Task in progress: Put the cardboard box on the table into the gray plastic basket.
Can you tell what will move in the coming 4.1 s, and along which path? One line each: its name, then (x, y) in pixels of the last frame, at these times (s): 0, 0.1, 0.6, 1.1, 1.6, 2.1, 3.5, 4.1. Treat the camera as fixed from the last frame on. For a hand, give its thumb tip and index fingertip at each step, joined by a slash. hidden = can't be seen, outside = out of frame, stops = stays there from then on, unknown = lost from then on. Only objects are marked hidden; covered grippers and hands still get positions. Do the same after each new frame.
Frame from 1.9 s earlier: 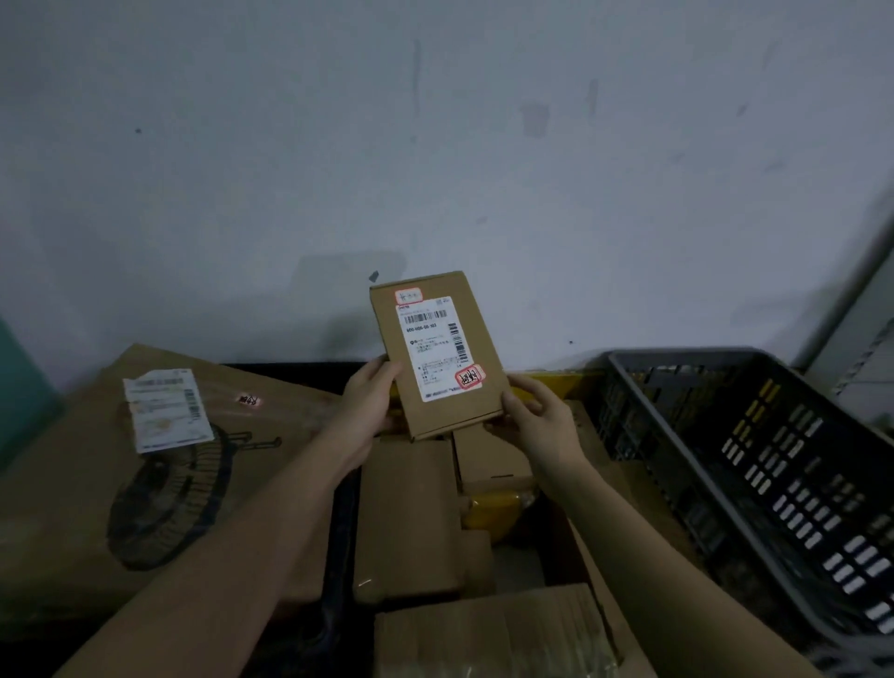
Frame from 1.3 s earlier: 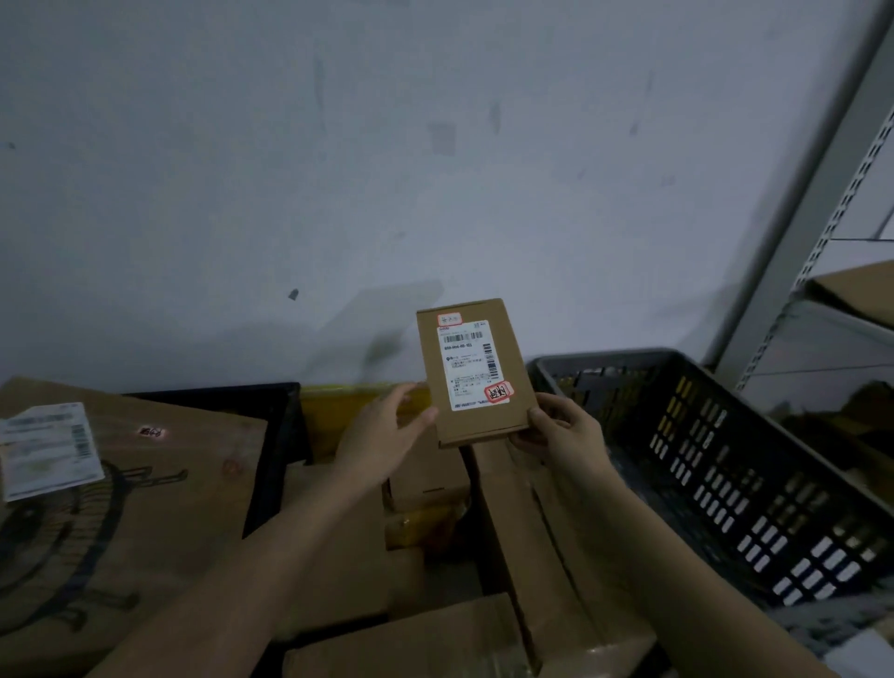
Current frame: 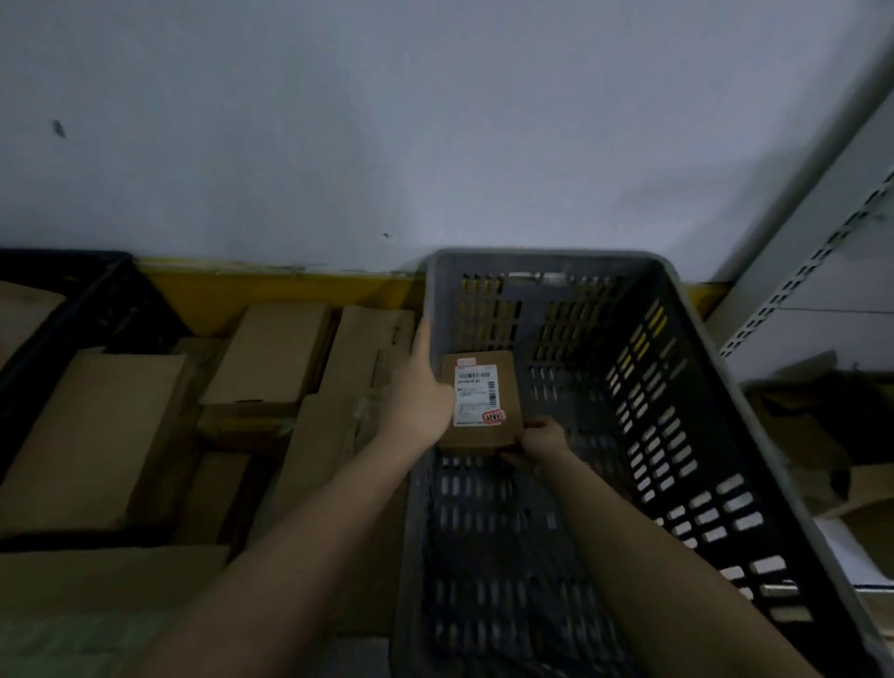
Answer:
flat cardboard box with white label and red stickers: (479, 400) (478, 402) (478, 404) (480, 411) (481, 422) stops
left hand: (446, 379)/(428, 305) (442, 385)/(426, 308) (439, 384)/(421, 307) (447, 379)/(424, 310) (421, 355)/(400, 327) (275, 362)/(267, 336) (162, 411)/(165, 369) (160, 411)/(164, 368)
right hand: (505, 435)/(520, 427) (503, 438)/(513, 431) (507, 443)/(513, 447) (510, 412)/(515, 426) (476, 367)/(476, 354) (354, 368)/(366, 342) (261, 384)/(294, 381) (276, 371)/(293, 351)

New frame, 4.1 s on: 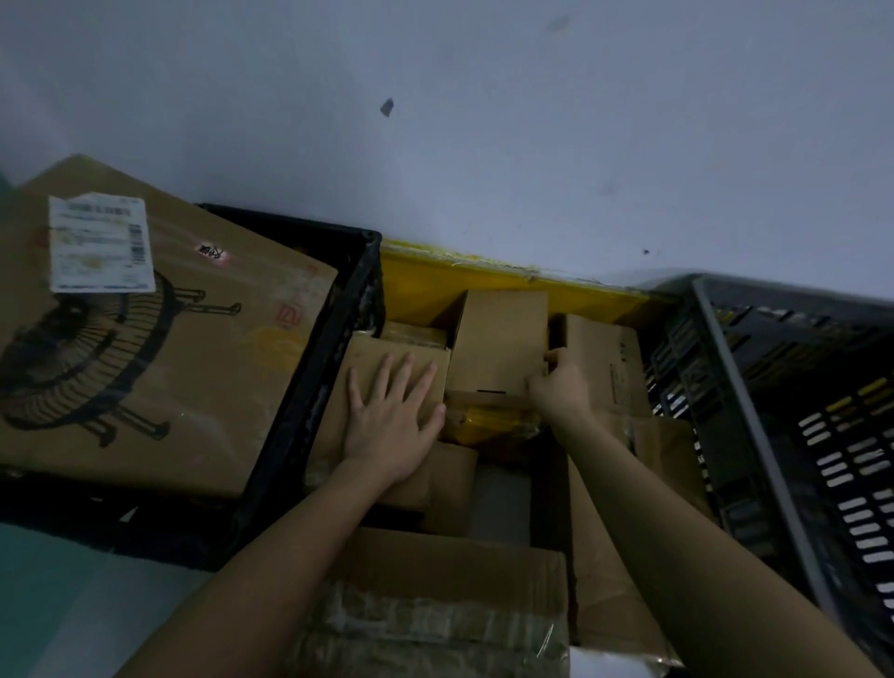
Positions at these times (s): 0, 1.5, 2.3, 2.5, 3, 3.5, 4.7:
small cardboard box with white label and red stickers: (500, 347) (491, 297) (691, 260) (806, 278) (860, 365) (800, 449) (777, 454)
left hand: (441, 401)/(430, 357) (442, 319)/(402, 268) (654, 259)/(614, 242) (747, 274)/(692, 255) (812, 432)/(769, 366) (753, 438)/(747, 360) (752, 431)/(747, 357)
right hand: (534, 376)/(543, 357) (569, 353)/(584, 318) (745, 348)/(767, 303) (865, 358)/(889, 320) outside (835, 469)/(848, 463) (799, 424)/(780, 415)

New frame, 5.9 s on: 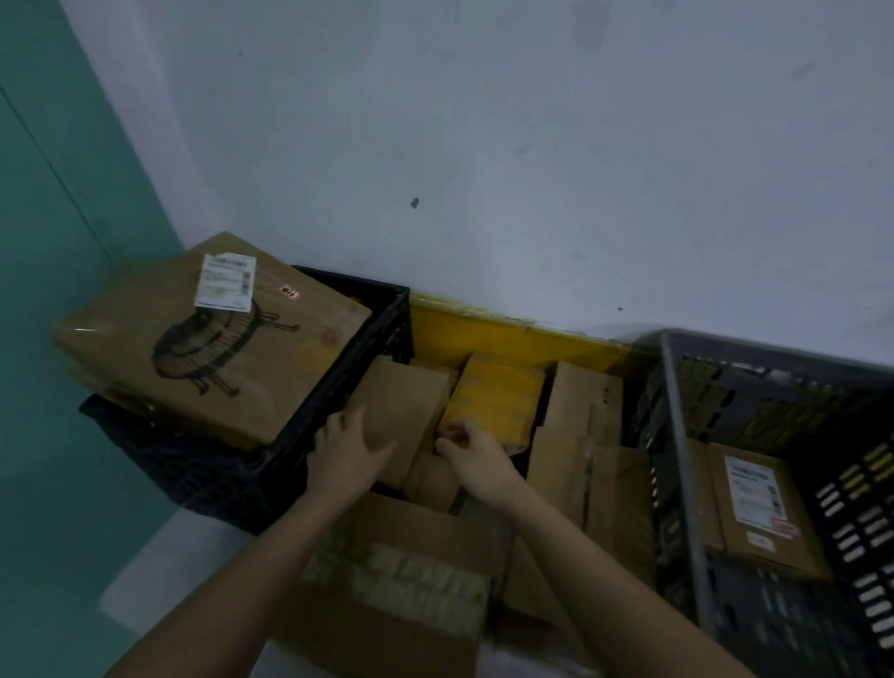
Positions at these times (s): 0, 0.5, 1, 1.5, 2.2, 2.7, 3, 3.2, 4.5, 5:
worn cardboard box with torn white and blue label: (393, 417) (391, 418) (395, 411) (416, 345) (462, 261) (508, 284) (523, 313) (505, 419) (532, 321) (682, 338)
left hand: (398, 438)/(360, 407) (392, 445)/(360, 404) (390, 435)/(369, 395) (399, 370)/(380, 330) (440, 290)/(445, 286) (458, 313)/(471, 299) (421, 259)/(407, 218) (511, 320)/(525, 279) (491, 323)/(475, 299) (586, 342)/(583, 324)
right hand: (438, 431)/(445, 420) (405, 447)/(417, 449) (424, 440)/(436, 434) (433, 372)/(473, 357) (467, 347)/(464, 328) (571, 304)/(575, 306) (588, 321)/(603, 306) (558, 364)/(554, 333) (577, 344)/(582, 343) (751, 394)/(724, 379)

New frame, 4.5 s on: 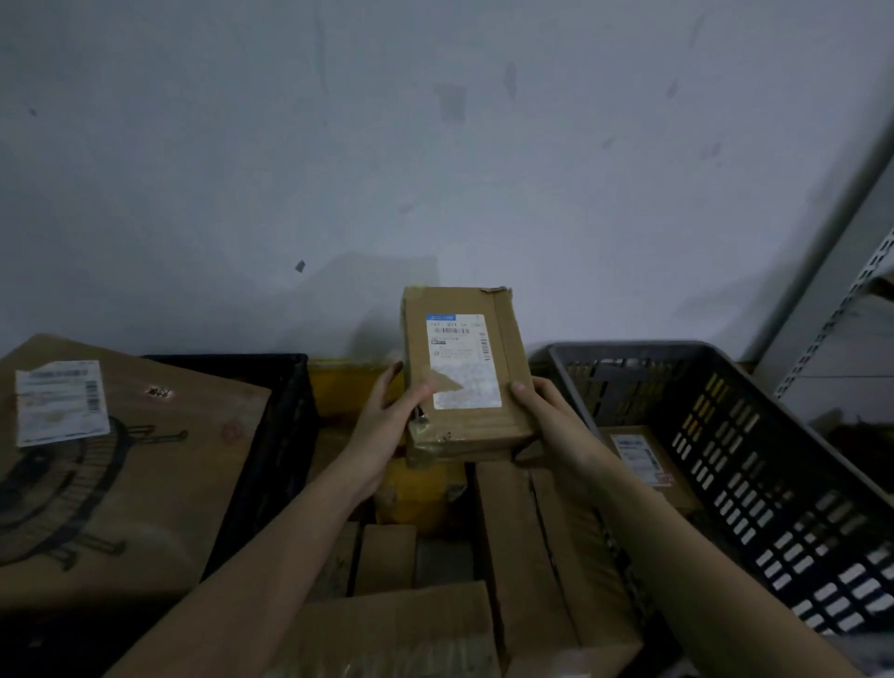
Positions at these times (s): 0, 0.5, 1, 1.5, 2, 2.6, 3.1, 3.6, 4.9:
worn cardboard box with torn white and blue label: (467, 370) (588, 358) (684, 412) (610, 449) (609, 447) (608, 450) (623, 445) stops
yellow taped box: (420, 492) (420, 492) (420, 492) (420, 492) (420, 492) (420, 492) (420, 492) (420, 492) (412, 449)
left hand: (432, 381)/(401, 358) (518, 378)/(506, 362) (657, 463)/(611, 419) (628, 479)/(593, 443) (620, 480)/(604, 454) (624, 482)/(588, 443) (590, 435)/(562, 417) (383, 474)/(359, 459) (369, 490)/(357, 474)
right hand: (513, 382)/(510, 378) (643, 389)/(622, 383) (733, 428)/(713, 432) (646, 456)/(643, 461) (632, 486)/(640, 442) (618, 475)/(624, 445) (648, 389)/(636, 370) (451, 441)/(455, 429) (409, 482)/(413, 465)

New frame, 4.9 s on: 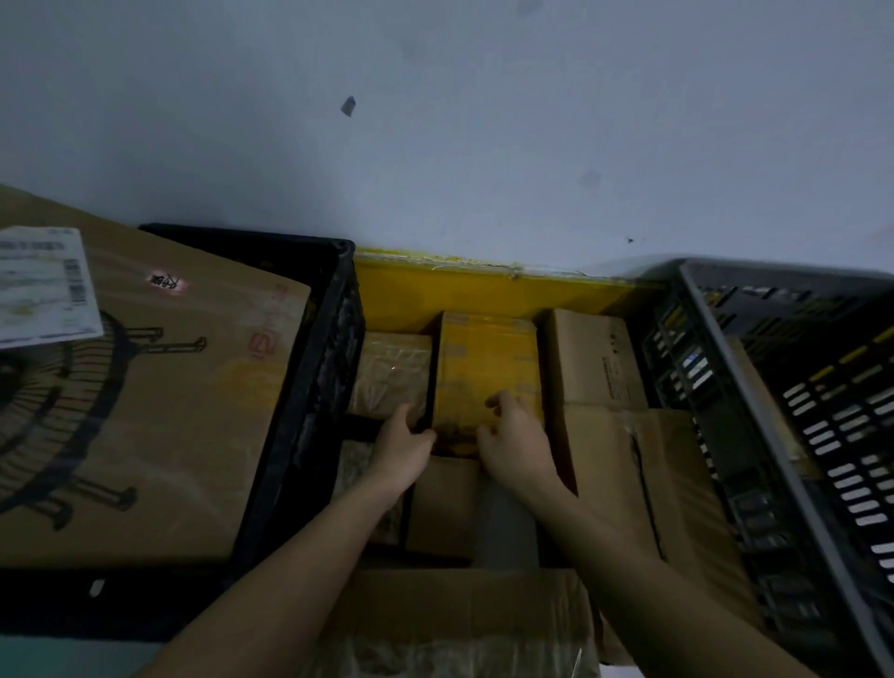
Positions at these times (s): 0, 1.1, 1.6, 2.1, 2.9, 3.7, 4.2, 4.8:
yellow taped box: (486, 380) (494, 281) (692, 267) outside outside outside outside outside
left hand: (431, 423)/(414, 398) (445, 274)/(411, 268) (595, 306)/(546, 248) outside outside outside outside (847, 514)/(787, 451)
right hand: (482, 422)/(486, 400) (584, 232)/(596, 209) (797, 292)/(752, 272) outside outside outside outside outside

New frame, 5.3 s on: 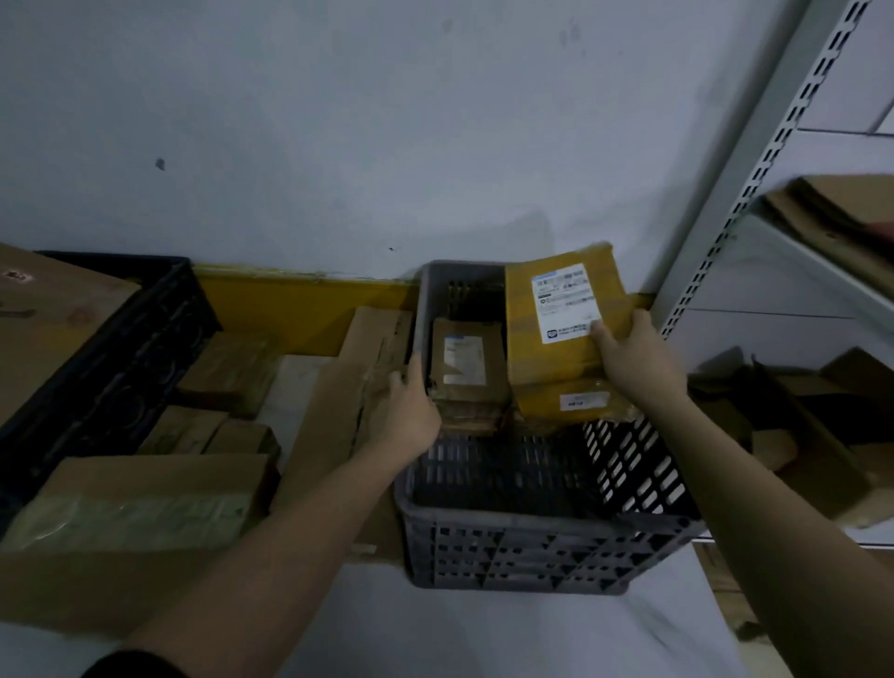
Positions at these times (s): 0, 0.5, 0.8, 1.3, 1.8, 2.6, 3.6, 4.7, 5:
yellow taped box: (571, 335) (551, 370) (556, 383) (554, 373) (555, 372) (570, 366) stops
small box wrapped in shiny clear tape: (228, 372) (228, 372) (228, 372) (228, 372) (228, 372) (228, 372) (225, 360) (281, 253) (343, 266)
left hand: (426, 396)/(414, 345) (422, 398)/(410, 344) (420, 398)/(409, 346) (420, 399)/(412, 346) (419, 401)/(411, 345) (241, 368)/(246, 361) (207, 372)/(191, 371) (260, 276)/(245, 250) (252, 258)/(259, 262)
right hand: (595, 320)/(623, 322) (574, 355)/(595, 342) (527, 390)/(540, 364) (541, 408)/(516, 359) (536, 406)/(520, 358) (298, 359)/(286, 345) (231, 363)/(251, 370) (295, 269)/(304, 271) (393, 297)/(371, 287)

